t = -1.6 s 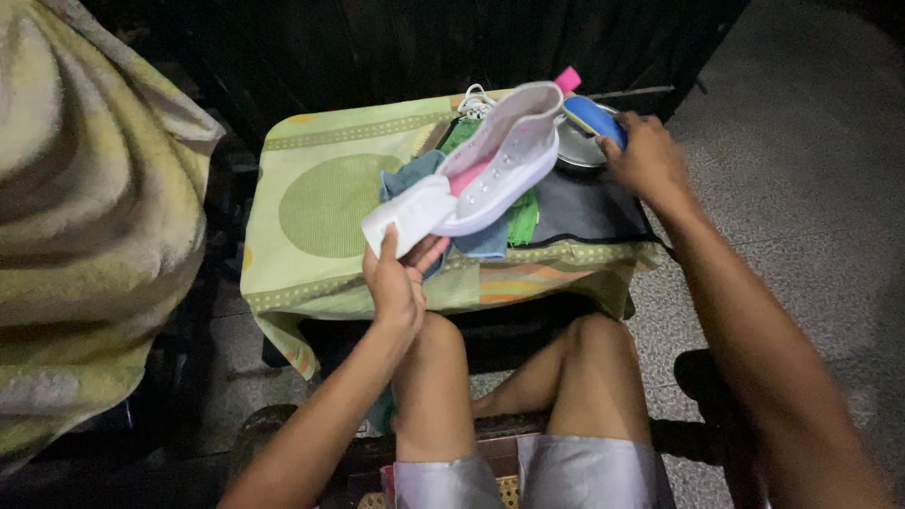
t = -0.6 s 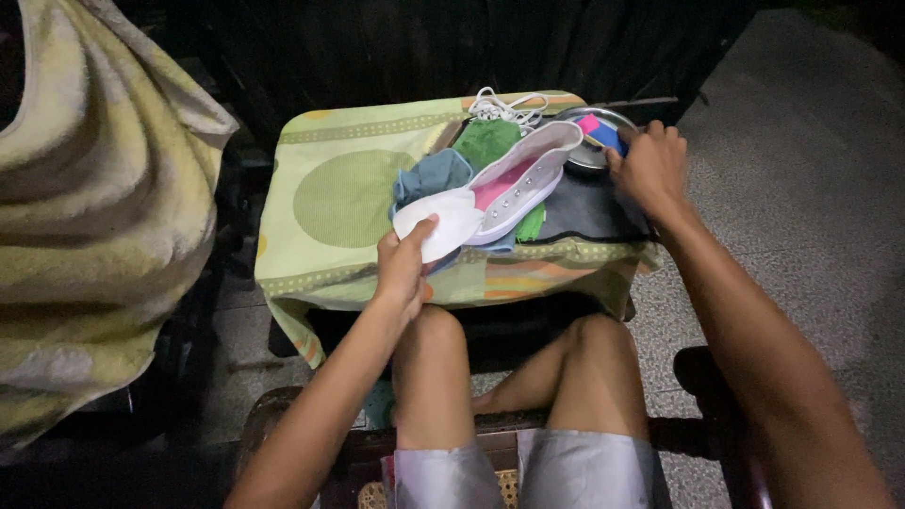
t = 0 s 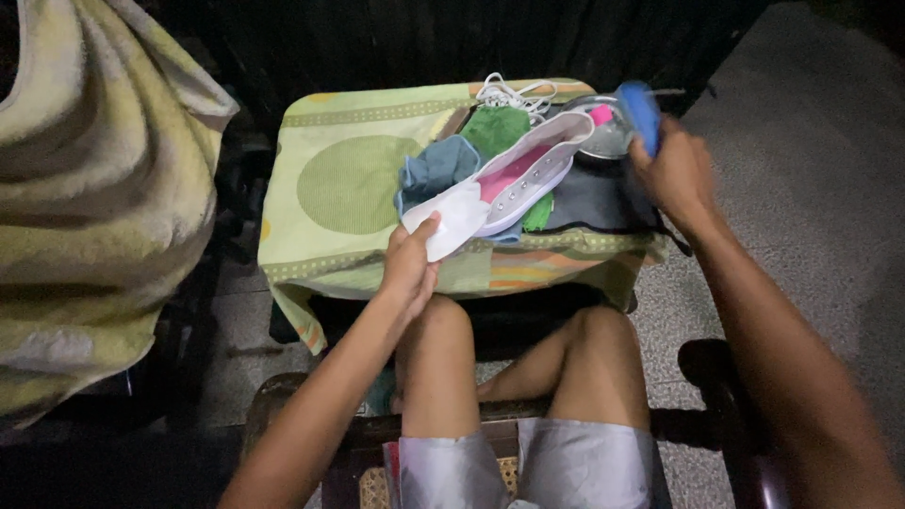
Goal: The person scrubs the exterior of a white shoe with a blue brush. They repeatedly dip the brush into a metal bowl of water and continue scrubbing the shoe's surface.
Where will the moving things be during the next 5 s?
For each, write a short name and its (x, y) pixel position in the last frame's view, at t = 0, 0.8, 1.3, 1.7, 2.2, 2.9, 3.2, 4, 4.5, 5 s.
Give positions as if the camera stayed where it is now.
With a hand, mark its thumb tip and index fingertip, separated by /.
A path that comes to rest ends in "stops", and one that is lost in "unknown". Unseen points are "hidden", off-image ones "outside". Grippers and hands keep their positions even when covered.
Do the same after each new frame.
blue scrub brush: (641, 117) (479, 234) (475, 250) (484, 243) (465, 268) (492, 234) (497, 237) (473, 253) (493, 228) (499, 214)
left hand: (439, 208)/(434, 211) (432, 219)/(441, 218) (429, 209)/(452, 203) (430, 208)/(450, 205) (429, 215)/(455, 213) (425, 215)/(453, 213) (421, 217)/(449, 214) (428, 214)/(457, 206) (468, 235)/(465, 217) (469, 260)/(470, 234)
right hand: (636, 145)/(654, 128) (478, 257)/(474, 212) (473, 274)/(464, 227) (476, 263)/(478, 223) (459, 294)/(448, 245) (483, 255)/(481, 229) (487, 260)/(488, 214) (470, 274)/(458, 226) (486, 250)/(484, 202) (497, 233)/(495, 186)

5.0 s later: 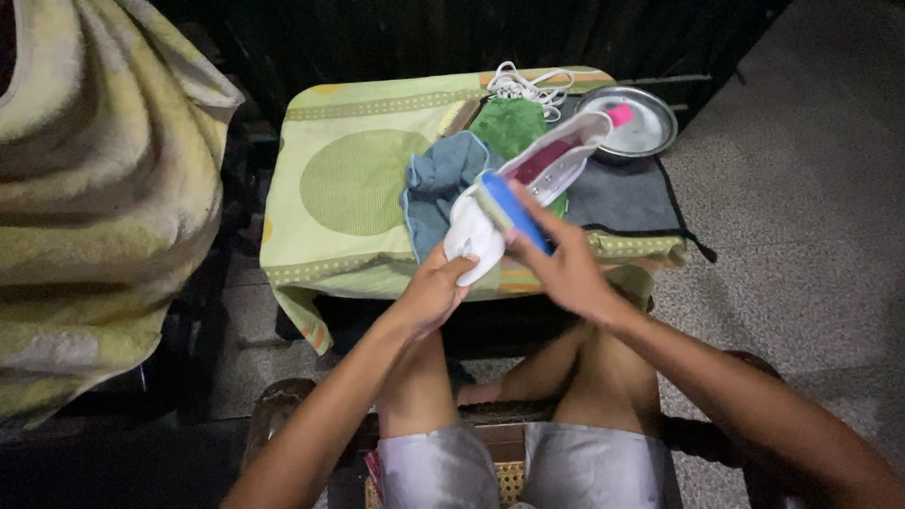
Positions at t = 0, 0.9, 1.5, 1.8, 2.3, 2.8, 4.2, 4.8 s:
blue scrub brush: (512, 215) (481, 272) (508, 227) (517, 216) (506, 229) (486, 259) (483, 264) (684, 77)
left hand: (479, 259)/(481, 230) (465, 282)/(470, 252) (475, 266)/(473, 267) (472, 263)/(487, 244) (481, 263)/(482, 253) (433, 223)/(468, 219) (428, 218)/(473, 211) (430, 213)/(474, 203)
right hand: (508, 234)/(508, 184) (479, 297)/(459, 242) (509, 246)/(496, 205) (513, 238)/(507, 187) (503, 254)/(491, 201) (485, 281)/(475, 236) (481, 286)/(469, 249) (687, 96)/(700, 74)

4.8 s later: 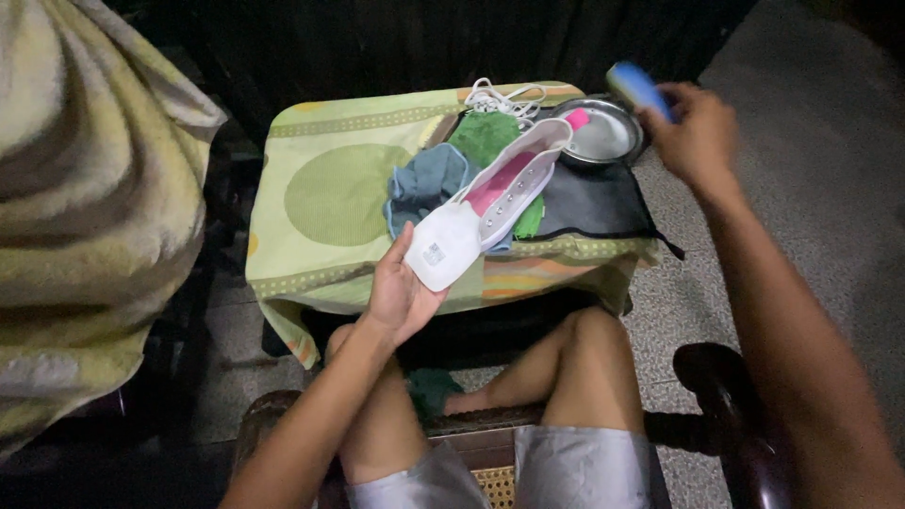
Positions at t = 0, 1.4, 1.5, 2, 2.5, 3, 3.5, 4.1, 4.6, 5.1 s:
blue scrub brush: (641, 93) (511, 213) (489, 231) (457, 291) (489, 251) (481, 263) (458, 288) (480, 256) (466, 270) (499, 235)
right hand: (644, 110)/(655, 90) (508, 231)/(511, 197) (481, 245)/(476, 197) (454, 310)/(442, 262) (483, 271)/(484, 229) (474, 284)/(474, 245) (454, 308)/(440, 259) (478, 280)/(481, 268) (463, 291)/(449, 245) (494, 257)/(497, 204)

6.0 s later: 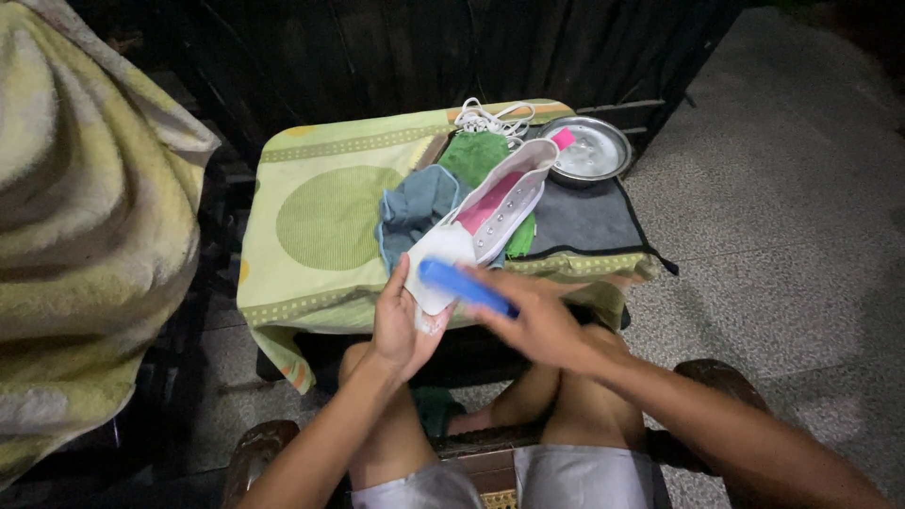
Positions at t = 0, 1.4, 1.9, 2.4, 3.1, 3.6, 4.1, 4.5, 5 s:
blue scrub brush: (467, 288) (480, 272) (485, 264) (473, 282) (480, 272) (492, 255) (465, 292) (469, 286) (487, 262)
right hand: (469, 310)/(461, 269) (482, 297)/(475, 250) (486, 291)/(482, 248) (476, 309)/(466, 257) (481, 299)/(473, 244) (489, 281)/(491, 230) (469, 320)/(455, 265) (473, 313)/(462, 263) (483, 288)/(483, 237)

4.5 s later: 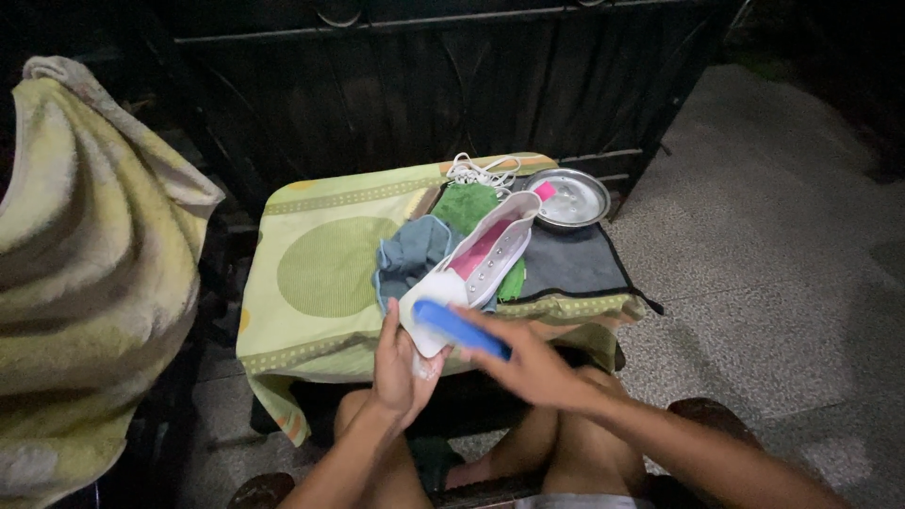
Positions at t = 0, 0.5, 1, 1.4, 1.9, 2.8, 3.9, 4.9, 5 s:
blue scrub brush: (461, 329) (477, 306) (463, 328) (484, 295) (462, 334) (486, 294) (462, 311) (483, 283) (458, 321)
left hand: (393, 300)/(437, 287) (404, 304)/(431, 284) (399, 301)/(433, 285) (401, 304)/(432, 284) (400, 302)/(445, 286) (402, 302)/(436, 281) (450, 332)/(451, 312) (451, 332)/(458, 300) (451, 338)/(458, 307)
right hand: (465, 356)/(454, 307) (474, 331)/(473, 283) (469, 352)/(454, 306) (483, 320)/(482, 272) (467, 361)/(451, 310) (483, 318)/(483, 271) (466, 333)/(454, 289) (483, 307)/(489, 272) (469, 341)/(468, 300)

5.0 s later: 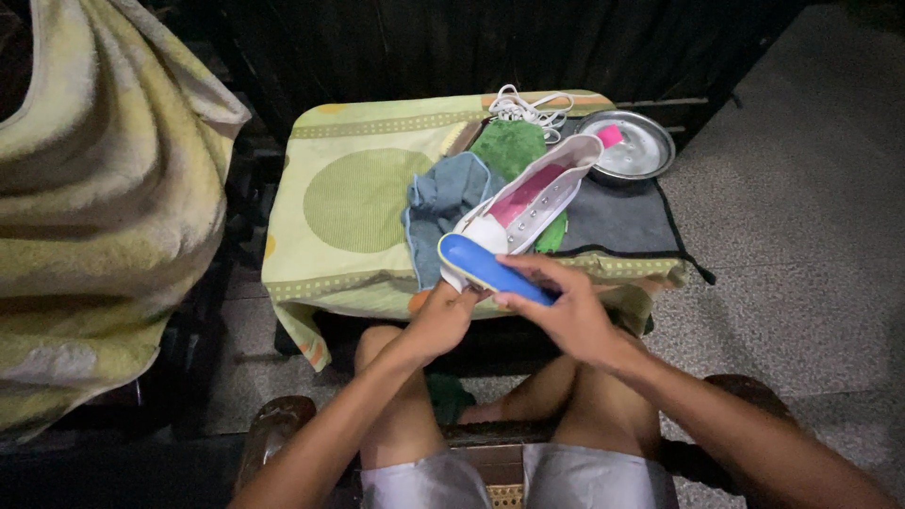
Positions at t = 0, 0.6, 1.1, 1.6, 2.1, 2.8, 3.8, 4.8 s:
blue scrub brush: (493, 270) (484, 284) (499, 269) (514, 250) (494, 280) (525, 243) (519, 255) (499, 284)
left hand: (482, 286)/(492, 254) (477, 293)/(488, 266) (487, 285)/(493, 300) (484, 302)/(471, 318) (482, 298)/(472, 308) (485, 287)/(496, 289) (478, 288)/(489, 276) (479, 306)/(484, 299)
right hand: (503, 292)/(506, 249) (485, 319)/(486, 270) (508, 296)/(503, 255) (517, 281)/(514, 239) (504, 306)/(494, 263) (523, 266)/(521, 222) (521, 283)/(517, 236) (506, 314)/(494, 263)

